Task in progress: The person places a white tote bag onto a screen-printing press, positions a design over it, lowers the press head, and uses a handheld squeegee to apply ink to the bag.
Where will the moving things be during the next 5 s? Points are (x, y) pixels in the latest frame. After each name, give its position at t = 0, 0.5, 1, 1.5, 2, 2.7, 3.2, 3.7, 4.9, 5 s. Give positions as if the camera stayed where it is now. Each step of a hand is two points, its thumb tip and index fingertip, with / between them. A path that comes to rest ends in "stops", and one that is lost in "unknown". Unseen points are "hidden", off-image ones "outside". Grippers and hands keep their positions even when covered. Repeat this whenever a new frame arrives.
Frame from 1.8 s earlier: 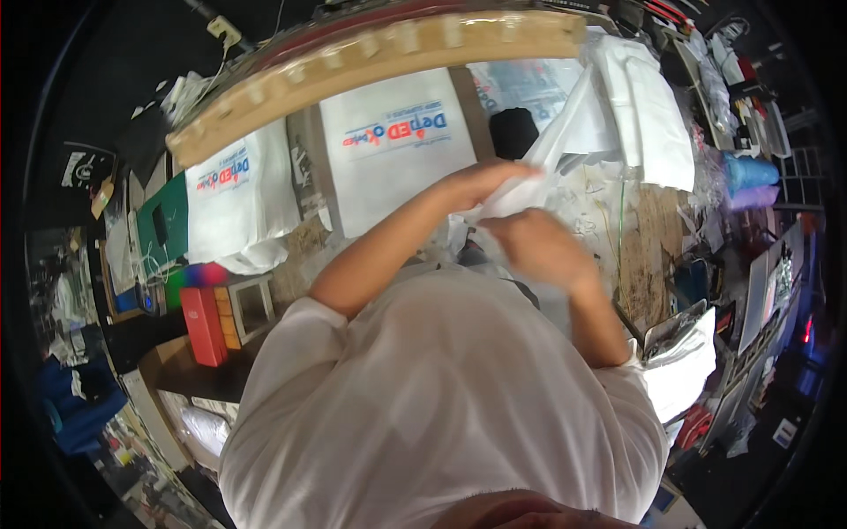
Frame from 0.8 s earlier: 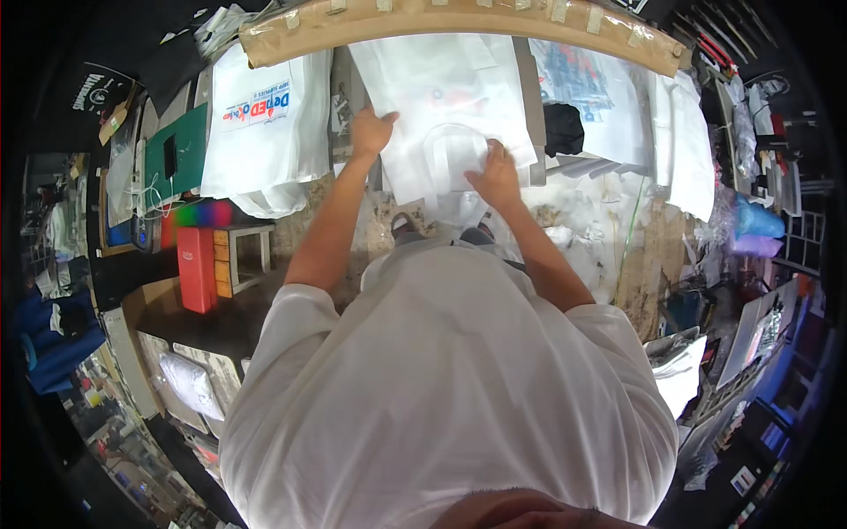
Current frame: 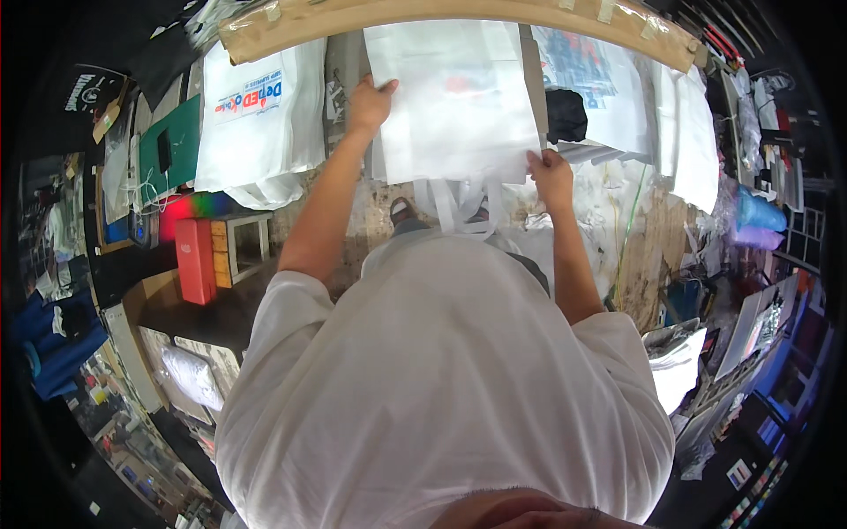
white tote bag: (453, 101) (450, 104) (454, 104) (453, 100) (454, 103) (460, 107) (492, 131) (451, 102) stops
logo transfer film: hidden hidden hidden hidden hidden hidden hidden (574, 53) (449, 79) (452, 78)
left hand: (395, 81)/(378, 77) (392, 93)/(377, 84) (397, 188)/(370, 144) (397, 169)/(364, 137) (388, 76)/(374, 75) (494, 92)/(497, 67) (490, 108)/(473, 67) (470, 112)/(447, 77) (395, 112)/(369, 88) (434, 136)/(418, 104)
right hand: (528, 151)/(533, 162) (517, 179)/(520, 190) (518, 185)/(535, 146) (521, 155)/(545, 130) (510, 69)/(525, 72) (506, 68)/(521, 67) (505, 71)/(509, 66) (562, 59)/(587, 70) (508, 105)/(494, 94) (509, 104)/(494, 93)

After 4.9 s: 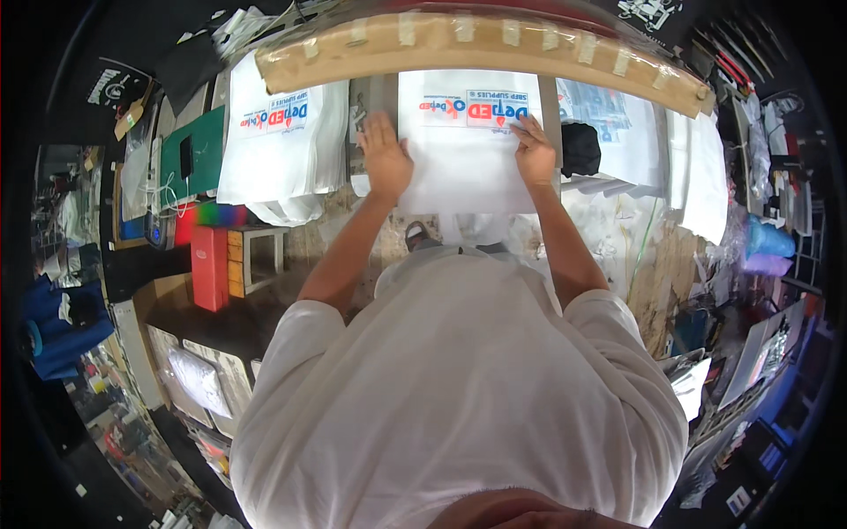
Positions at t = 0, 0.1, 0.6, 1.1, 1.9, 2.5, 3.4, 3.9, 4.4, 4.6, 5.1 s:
red heat press head with handle: (479, 26) (479, 26) (479, 26) (479, 26) (479, 26) (490, 30) (469, 104) (466, 107) (471, 103) stops
left hand: (416, 140)/(392, 116) (453, 167)/(439, 135) (475, 183)/(457, 139) (476, 177)/(457, 138) (474, 178)/(456, 142) (473, 177)/(456, 141) (508, 190)/(496, 123) (522, 190)/(521, 144) (523, 225)/(529, 194) stops
right hand: (525, 138)/(512, 126) (526, 137)/(512, 126) (526, 136)/(511, 125) (639, 145)/(640, 133) (662, 9)/(660, 8) (344, 135)/(376, 84) (480, 192)/(486, 183) (468, 189)/(463, 169) (472, 182)/(470, 160) stops

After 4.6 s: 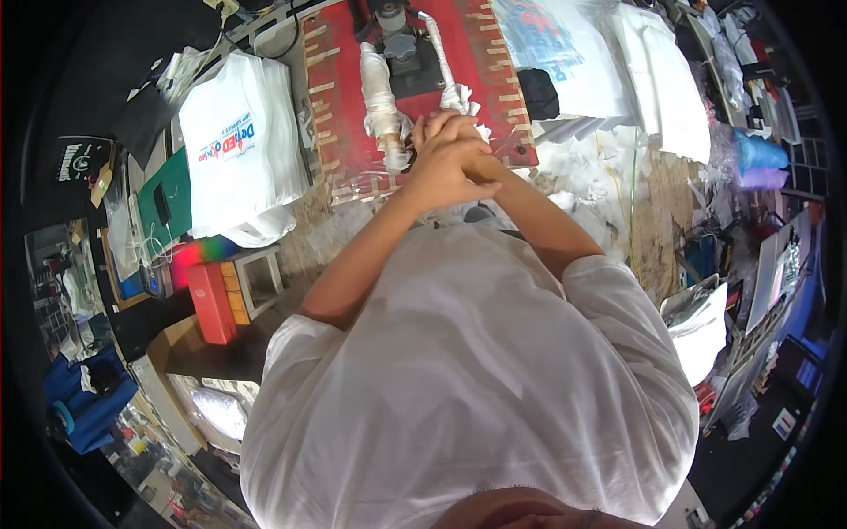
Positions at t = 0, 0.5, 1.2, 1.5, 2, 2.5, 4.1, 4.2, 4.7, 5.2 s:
red heat press head with handle: (414, 77) (415, 78) (414, 81) (414, 81) (414, 75) (421, 67) (417, 72) (419, 67) (384, 58) (384, 58)
black cloth pad: (537, 95) (537, 95) (537, 95) (537, 95) (537, 95) (537, 95) (537, 95) (537, 95) (537, 86) (583, 154)
left hand: (481, 178)/(486, 151) (484, 183)/(486, 154) (484, 180)/(486, 150) (485, 178)/(486, 145) (483, 180)/(491, 138) (435, 116)/(435, 112) (381, 38)/(360, 47) (375, 39)/(360, 49) (381, 265)/(384, 266) (451, 230)/(461, 215)
right hand: (429, 155)/(419, 134) (428, 150)/(418, 128) (429, 150)/(419, 128) (428, 153)/(420, 131) (427, 158)/(422, 135) (416, 162)/(412, 151) (403, 171)/(423, 140) (406, 158)/(421, 133) (526, 101)/(533, 75) (570, 143)/(562, 134)

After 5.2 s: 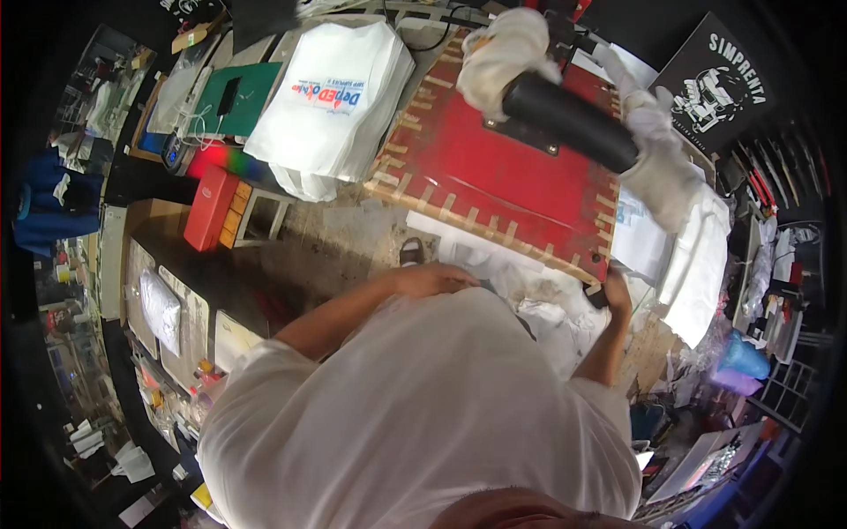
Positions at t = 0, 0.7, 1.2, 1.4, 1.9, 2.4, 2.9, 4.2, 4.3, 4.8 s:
black cloth pad: (600, 291) (510, 231) (491, 181) (527, 183) (474, 144) (507, 179) (499, 160) (473, 157) (476, 156) (602, 216)
left hand: (465, 292)/(478, 285) (480, 257)/(484, 242) (455, 259)/(467, 226) (455, 258)/(464, 225) (443, 228)/(435, 196) (434, 211)/(424, 184) (426, 193)/(418, 179) (450, 179)/(453, 162) (451, 182)/(451, 163) (453, 196)/(442, 165)
right hand: (595, 276)/(592, 265) (497, 233)/(529, 210) (487, 173)/(495, 156) (515, 175)/(524, 159) (463, 151)/(467, 139) (503, 182)/(505, 173) (495, 168)/(497, 158) (464, 174)/(472, 148) (469, 167)/(479, 145) (605, 201)/(613, 202)

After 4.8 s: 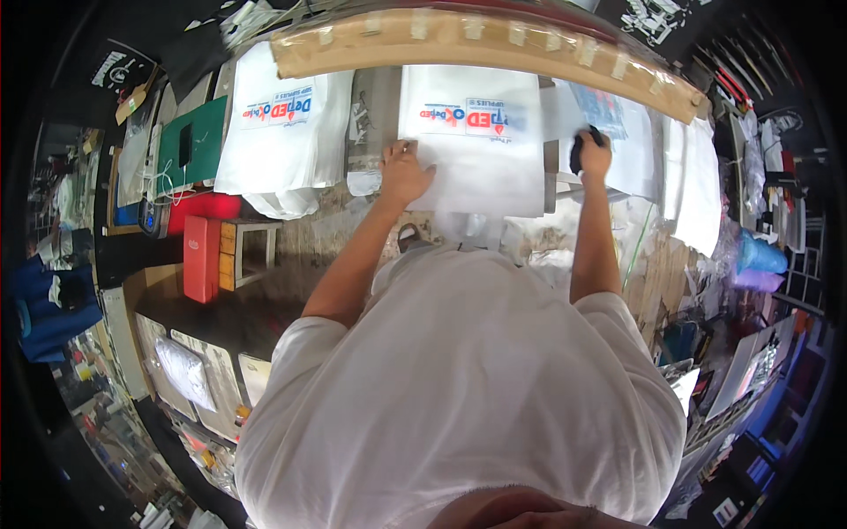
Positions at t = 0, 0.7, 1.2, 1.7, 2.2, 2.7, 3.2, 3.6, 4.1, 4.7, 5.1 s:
white tote bag: hidden (693, 183) (693, 183) (696, 177) (575, 199) (525, 178) (469, 140) (470, 143) (473, 145) (465, 152) (463, 139)
black cloth pad: (585, 148) (569, 157) (570, 144) stops
left hand: (432, 170)/(413, 143) (461, 216)/(463, 172) (456, 218)/(455, 172) (493, 194)/(484, 162) (581, 205)/(582, 193) (499, 162)/(497, 156) (409, 138)/(397, 132) (411, 139)/(394, 136) (477, 152)/(476, 118) (470, 159)/(429, 104) (424, 121)/(391, 107)
right hand: (583, 133)/(591, 132) (569, 168)/(572, 157) (668, 220)/(676, 217) (720, 201)/(717, 187) (583, 242)/(579, 231) (583, 243)/(572, 236) (527, 191)/(550, 173) (531, 186)/(546, 174) (512, 147)/(516, 129) (490, 136)/(502, 104) (489, 142)/(501, 101)

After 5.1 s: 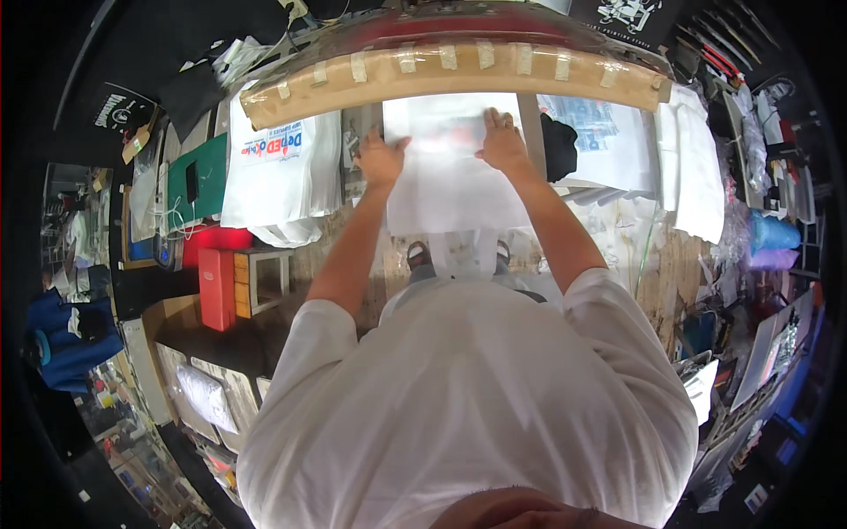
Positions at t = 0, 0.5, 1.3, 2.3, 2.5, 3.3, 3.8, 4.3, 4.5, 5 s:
red heat press head with handle: (457, 40) (457, 40) (454, 54) (469, 121) (466, 122) (460, 134) (479, 98) (518, 152) stops
logo transfer film: hidden hidden hidden (574, 89) (574, 89) (565, 62) (636, 59) (692, 227) (672, 300) (577, 319)
left hand: (412, 143)/(379, 132) (402, 132)/(386, 137) outside (450, 198)/(437, 207) (448, 203)/(442, 202) (428, 247)/(425, 245) (461, 197)/(454, 200) (629, 270)/(665, 175) (635, 321)/(656, 302) (571, 291)/(585, 298)
right hand: (478, 155)/(485, 114) (479, 157)/(477, 115) (467, 137)/(476, 111) (571, 127)/(573, 129) (533, 111)/(541, 103) (539, 63)/(539, 50) (650, 69)/(648, 42) (717, 258)/(733, 188) (714, 300)/(728, 243) (598, 300)/(596, 275)

